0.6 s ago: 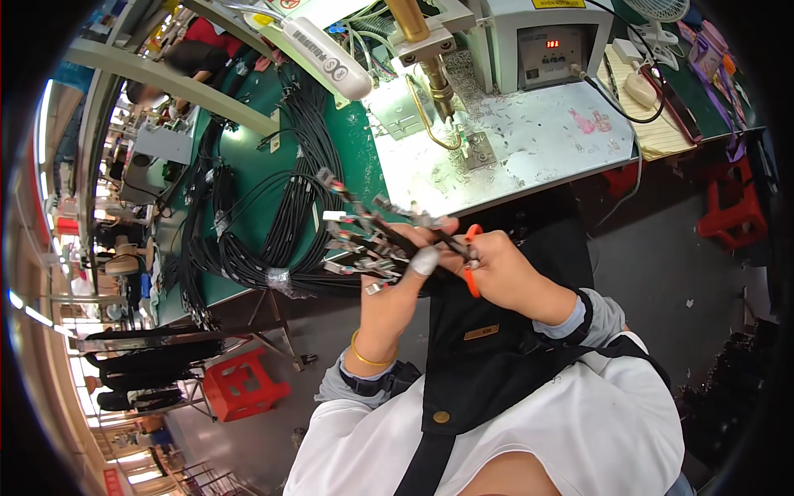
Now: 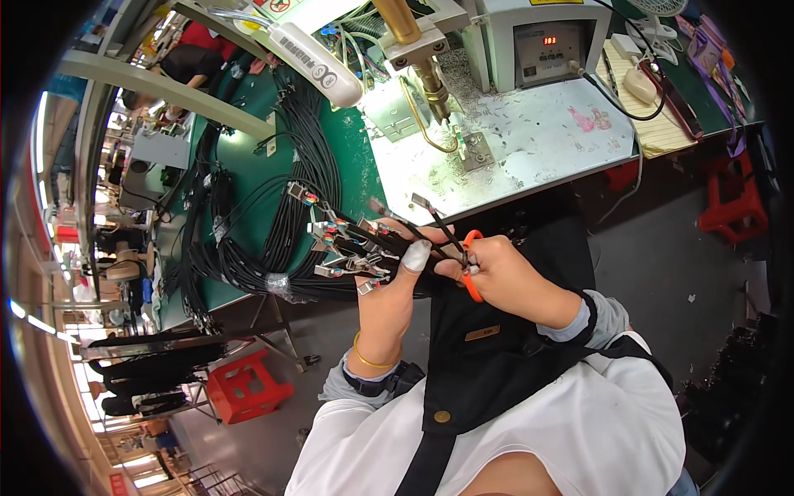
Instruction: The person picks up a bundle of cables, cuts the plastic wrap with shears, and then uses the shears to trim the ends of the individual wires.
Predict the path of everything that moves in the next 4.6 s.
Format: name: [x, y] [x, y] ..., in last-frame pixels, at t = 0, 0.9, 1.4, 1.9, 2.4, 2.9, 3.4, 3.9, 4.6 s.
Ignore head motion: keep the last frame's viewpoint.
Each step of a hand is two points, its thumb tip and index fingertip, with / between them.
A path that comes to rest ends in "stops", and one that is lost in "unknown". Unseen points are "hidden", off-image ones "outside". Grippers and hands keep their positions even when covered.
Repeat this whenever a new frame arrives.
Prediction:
bundle of black cables with metal connectors: [366, 246] [438, 264] [436, 234] [414, 222] [422, 240] [400, 228] [401, 224] [413, 154] [413, 160]
orange-handled shears: [469, 260] [506, 285] [521, 213] [502, 254] [498, 255] [501, 239] [475, 250] [505, 157] [474, 139]
left hand: [423, 243]/[414, 223] [480, 255]/[475, 226] [471, 251]/[477, 232] [449, 238]/[455, 220] [462, 241]/[456, 226] [444, 233]/[437, 219] [444, 227]/[436, 213] [435, 157]/[439, 152] [434, 160]/[438, 156]
right hand: [442, 272]/[450, 265] [468, 293]/[426, 226] [484, 221]/[471, 210] [486, 224]/[472, 210] [479, 231]/[475, 218] [470, 239]/[479, 235] [460, 255]/[482, 248] [484, 155]/[485, 172] [465, 148]/[462, 154]

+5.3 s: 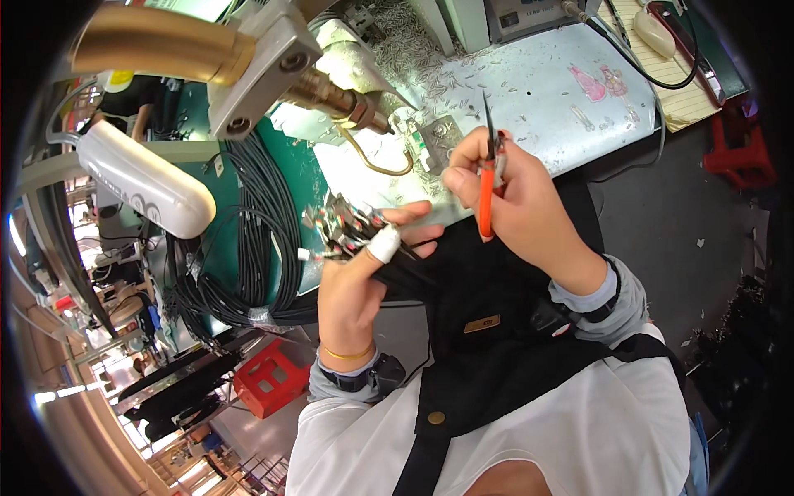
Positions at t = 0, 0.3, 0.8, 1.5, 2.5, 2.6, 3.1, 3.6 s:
bundle of black cables with metal connectors: [350, 232] [367, 252] [367, 252] [375, 261] [350, 168] [359, 162] [362, 172] [342, 195]
orange-handled shears: [489, 174] [478, 202] [476, 275] [480, 239] [491, 188] [472, 146] [440, 128] [465, 149]
left hand: [395, 231]/[400, 206] [418, 269]/[423, 235] [414, 263]/[412, 230] [429, 259]/[418, 245] [387, 169]/[394, 163] [389, 160]/[396, 155] [395, 166]/[395, 153] [388, 186]/[393, 174]
right hand: [449, 177]/[458, 179] [435, 222]/[442, 218] [445, 226]/[434, 215] [444, 247]/[442, 237] [451, 192]/[462, 206] [444, 154]/[453, 167] [434, 146]/[434, 152] [430, 164]/[440, 168]

